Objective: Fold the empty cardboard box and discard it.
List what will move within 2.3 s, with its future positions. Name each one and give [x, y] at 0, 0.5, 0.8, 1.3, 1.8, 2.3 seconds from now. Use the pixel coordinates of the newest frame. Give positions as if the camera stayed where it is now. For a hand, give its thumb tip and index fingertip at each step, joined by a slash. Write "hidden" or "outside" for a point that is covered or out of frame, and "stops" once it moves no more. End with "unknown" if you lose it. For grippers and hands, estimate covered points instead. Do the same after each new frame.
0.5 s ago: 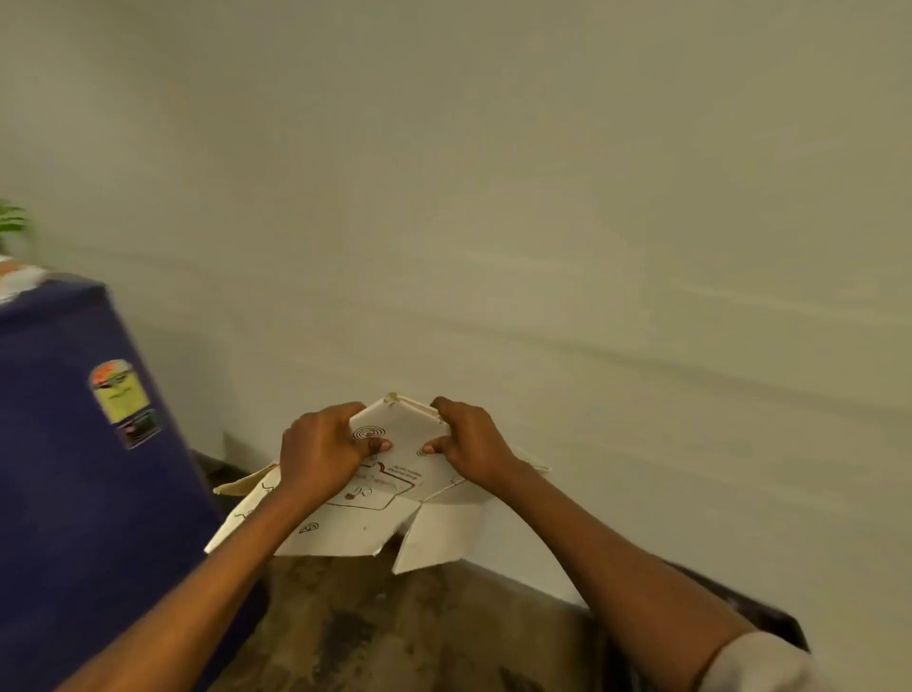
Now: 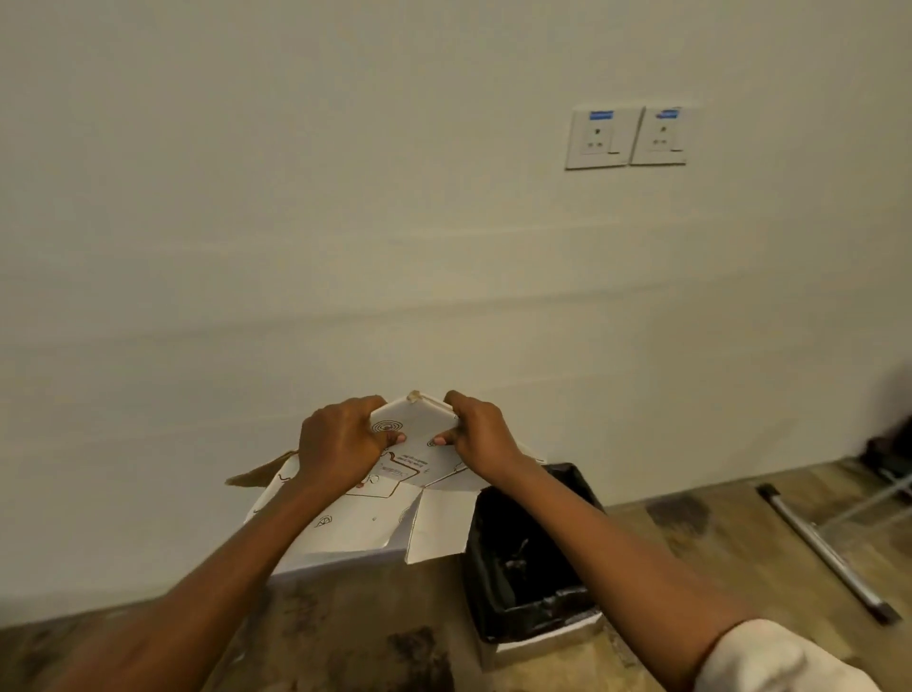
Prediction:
white printed cardboard box: [392, 485] [529, 442] [548, 454] [543, 479] [548, 500] [543, 522]
left hand: [403, 428]/[392, 411] [551, 407]/[539, 397] [567, 423]/[559, 416] [517, 468]/[521, 463] [531, 506]/[533, 495] [527, 525]/[530, 512]
right hand: [437, 438]/[452, 425] [552, 408]/[549, 369] [573, 420]/[563, 406] [581, 488]/[584, 471] [600, 522]/[592, 501] [589, 534]/[583, 522]

